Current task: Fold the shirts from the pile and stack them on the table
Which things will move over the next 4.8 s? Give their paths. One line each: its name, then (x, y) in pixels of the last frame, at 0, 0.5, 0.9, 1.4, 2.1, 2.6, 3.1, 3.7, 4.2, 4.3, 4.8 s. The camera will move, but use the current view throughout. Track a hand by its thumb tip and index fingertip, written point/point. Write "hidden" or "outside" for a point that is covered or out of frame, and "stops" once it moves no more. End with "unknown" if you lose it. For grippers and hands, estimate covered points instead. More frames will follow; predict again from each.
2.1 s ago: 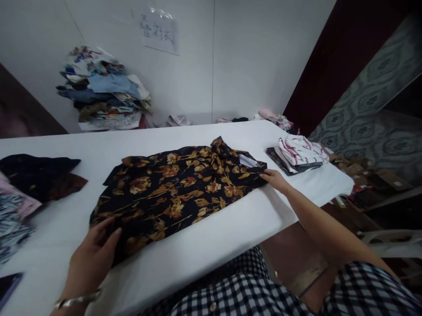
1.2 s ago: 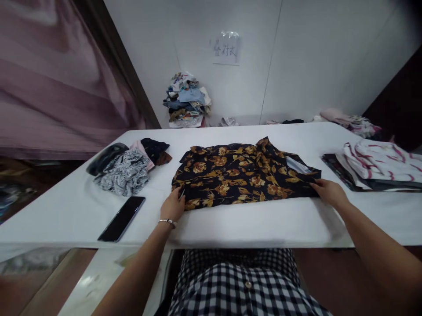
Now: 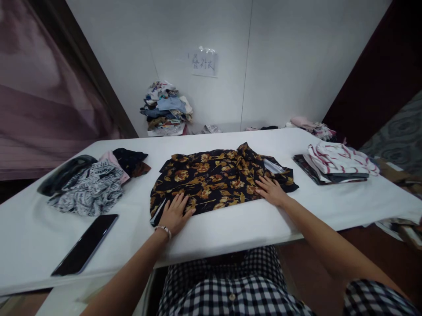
black shirt with gold floral print: (216, 180) (216, 179) (216, 178) (214, 178) (213, 176) (225, 180) (221, 179) (216, 180) (214, 179) (211, 180) (208, 180)
left hand: (192, 209)/(189, 197) (186, 189)/(187, 188) (183, 185)/(184, 183) (190, 203)/(188, 194) (247, 152)/(241, 150) (235, 113)/(236, 114) (220, 110)/(220, 111) (184, 209)/(184, 214) (172, 209)/(181, 211) (172, 210)/(181, 210) (174, 207)/(180, 207)
right hand: (256, 190)/(254, 183) (263, 170)/(262, 169) (260, 166)/(259, 166) (249, 185)/(250, 177) (251, 184)/(250, 175) (251, 184)/(251, 174) (251, 185)/(251, 175) (253, 185)/(256, 183) (254, 184)/(257, 181) (253, 184)/(256, 182) (272, 178)/(268, 171)

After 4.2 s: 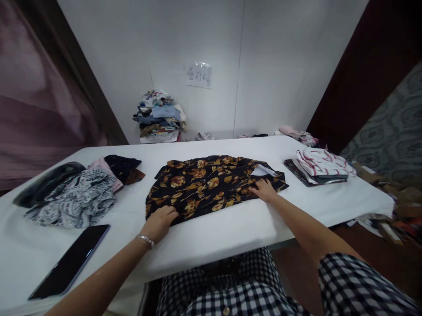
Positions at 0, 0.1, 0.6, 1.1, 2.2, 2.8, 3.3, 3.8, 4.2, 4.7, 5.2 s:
left hand: (169, 216)/(178, 218) (169, 217)/(177, 217) (170, 214)/(176, 214) (167, 217)/(172, 216) (192, 215)/(192, 201) stops
right hand: (249, 188)/(251, 185) (249, 187)/(251, 186) (266, 181)/(261, 174) (267, 189)/(262, 186) (279, 178)/(281, 173) (280, 174)/(284, 167) (280, 172)/(280, 166) (283, 162)/(278, 163) (283, 169)/(283, 165) (269, 180)/(267, 174) (270, 170)/(269, 168)

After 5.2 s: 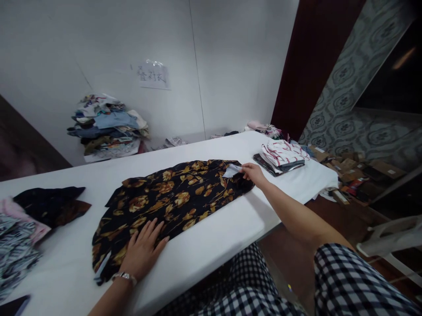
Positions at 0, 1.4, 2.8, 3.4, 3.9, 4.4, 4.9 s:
black shirt with gold floral print: (176, 199) (182, 200) (187, 201) (194, 199) (191, 199) (189, 201) (192, 203)
left hand: (164, 239)/(162, 224) (162, 235)/(160, 221) (141, 163)/(142, 165) (134, 188)/(130, 192) (93, 185)/(88, 187) (156, 197)/(153, 191) (156, 197)/(153, 192)
right hand: (241, 170)/(239, 169) (210, 198)/(206, 186) (212, 202)/(209, 191) unknown

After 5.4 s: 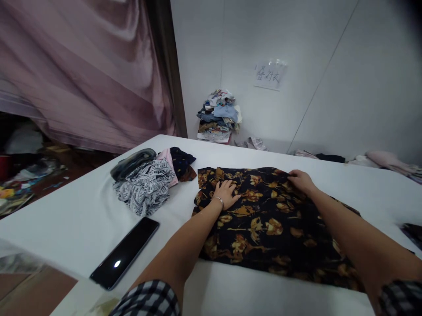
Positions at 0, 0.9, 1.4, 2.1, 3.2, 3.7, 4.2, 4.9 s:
black shirt with gold floral print: (272, 222) (262, 228) (258, 224) (269, 219) (292, 230) (276, 231) (299, 255) (277, 232)
left hand: (240, 195)/(237, 186) (240, 196)/(237, 188) (241, 196)/(237, 188) (239, 193)/(236, 185) (226, 160)/(226, 161) (224, 183)/(226, 183) (227, 228)/(228, 224) (225, 194)/(230, 197)
right hand: (289, 178)/(287, 178) (223, 167)/(222, 168) (227, 149)/(227, 149) outside unknown

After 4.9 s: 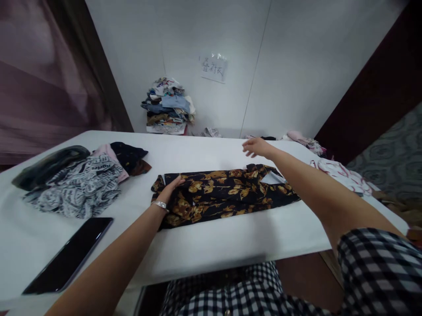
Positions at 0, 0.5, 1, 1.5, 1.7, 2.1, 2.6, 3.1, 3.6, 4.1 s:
black shirt with gold floral print: (226, 194) (223, 195) (223, 193) (224, 192) (226, 194) (229, 193) (229, 195) (233, 193) (234, 191) (227, 194)
left hand: (180, 175)/(187, 180) (184, 195)/(183, 190) (175, 192)/(174, 183) (164, 170)/(165, 172) (166, 175)/(164, 180) (161, 177)/(160, 167) unknown
right hand: (242, 149)/(240, 148) (256, 167)/(248, 162) (252, 168)/(247, 168) (261, 165)/(256, 166) (259, 166)/(256, 166) (264, 167)/(260, 165) (263, 168)/(259, 166) (236, 186)/(231, 178) (251, 182)/(241, 179) (240, 193)/(235, 190)

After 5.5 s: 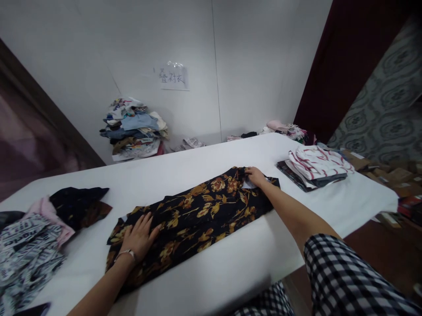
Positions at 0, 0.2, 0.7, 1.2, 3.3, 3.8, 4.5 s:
black shirt with gold floral print: (198, 219) (198, 220) (199, 216) (218, 210) (229, 206) (198, 227) (215, 217)
right hand: (249, 174)/(244, 172) (248, 171)/(244, 164) (236, 174)/(236, 167) (218, 200)/(218, 189) (194, 230)/(193, 210) (144, 265)/(147, 233) (200, 218)/(200, 206)

